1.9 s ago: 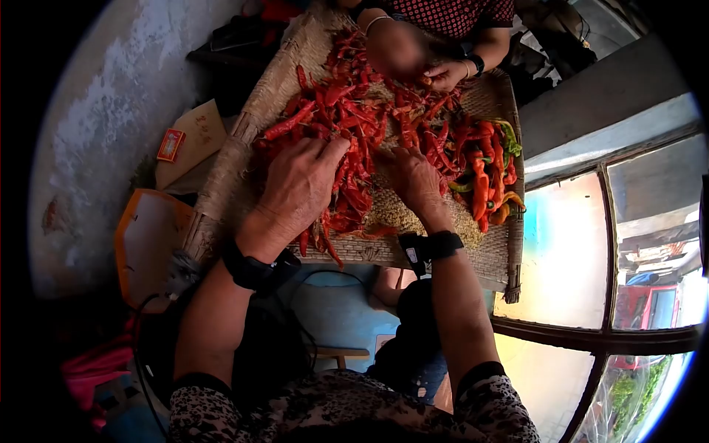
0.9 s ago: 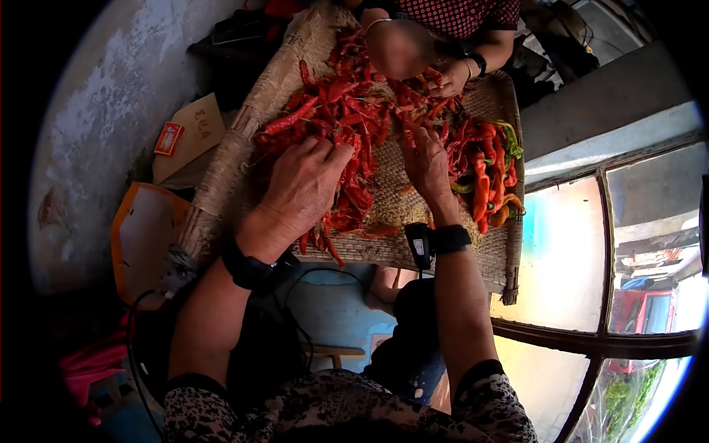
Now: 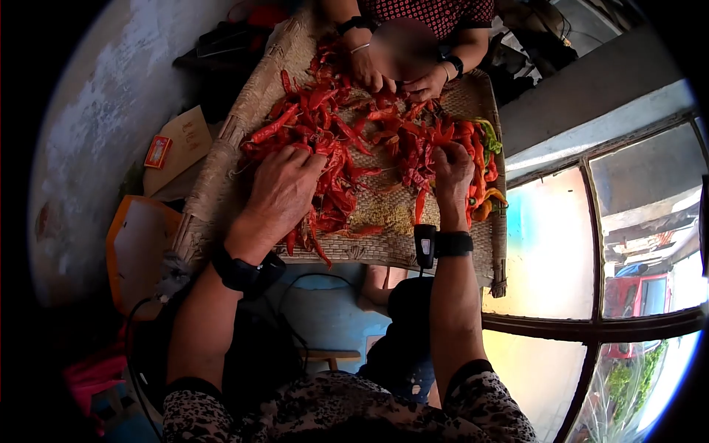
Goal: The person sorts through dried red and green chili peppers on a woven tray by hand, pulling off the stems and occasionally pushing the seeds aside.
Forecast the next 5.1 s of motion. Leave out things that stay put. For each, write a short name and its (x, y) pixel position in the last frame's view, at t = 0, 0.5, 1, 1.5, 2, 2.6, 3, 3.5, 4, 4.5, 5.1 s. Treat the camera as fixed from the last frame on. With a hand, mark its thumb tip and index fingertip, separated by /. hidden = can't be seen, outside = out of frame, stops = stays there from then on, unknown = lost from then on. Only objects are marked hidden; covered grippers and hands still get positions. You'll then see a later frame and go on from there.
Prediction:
dried red chili pepper: (352, 135) (352, 135) (352, 135) (338, 128) (417, 134) hidden hidden hidden hidden hidden hidden
shriveled yellowish chili pepper: hidden hidden hidden hidden hidden (393, 153) (393, 160) (455, 140) hidden hidden hidden
dried red chili pepper: hidden hidden hidden hidden (371, 192) (371, 192) (371, 192) (371, 192) (371, 192) (368, 189) (406, 177)
left hand: (306, 173)/(319, 153) (310, 180)/(322, 159) (311, 183)/(321, 166) (312, 186)/(322, 170) (305, 174)/(312, 158) (306, 179)/(317, 162) stops
right hand: (437, 145)/(440, 141) (385, 151)/(386, 134) (425, 135)/(438, 117) (345, 150)/(341, 128) (430, 138)/(439, 125) (396, 164)/(392, 153) (396, 179)/(407, 166) (457, 143)/(459, 138) (393, 176)/(397, 156) (369, 196)/(365, 183) (408, 181)/(405, 166)

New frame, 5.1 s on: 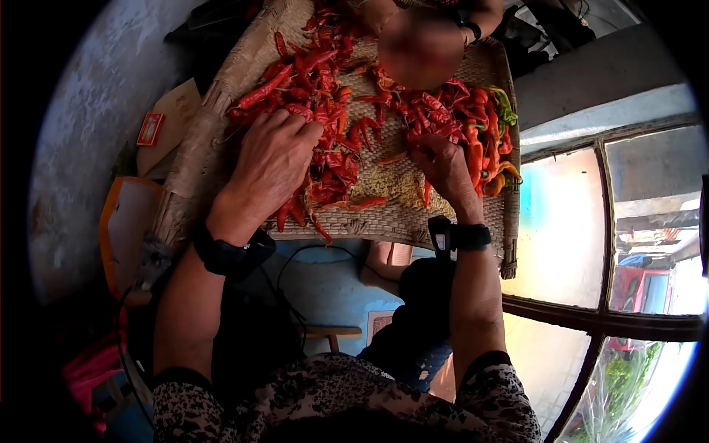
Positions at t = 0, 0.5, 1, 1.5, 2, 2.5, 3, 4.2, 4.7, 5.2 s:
dried red chili pepper: (414, 144) (430, 119) hidden hidden hidden hidden hidden hidden hidden hidden
dried red chili pepper: (359, 132) (359, 132) (359, 132) (359, 132) (356, 127) (417, 109) hidden hidden hidden hidden
thin pale dried chili: hidden hidden hidden hidden hidden hidden hidden hidden (360, 137) (453, 113)
left hand: (299, 144)/(314, 123) (299, 144)/(314, 125) (305, 147)/(316, 127) (308, 147)/(317, 132) (305, 150)/(317, 132) (310, 152)/(318, 139) (307, 152)/(314, 135) (295, 126)/(303, 108) (298, 122)/(317, 96) (310, 147)/(310, 135)
right hand: (416, 149)/(413, 133) (430, 122)/(428, 115) (388, 120)/(391, 95) (443, 102)/(460, 91) (359, 126)/(362, 113) (415, 110)/(424, 88) (355, 137)/(354, 124) (386, 149)/(392, 131) (370, 143)/(371, 134) (473, 113)/(461, 107)

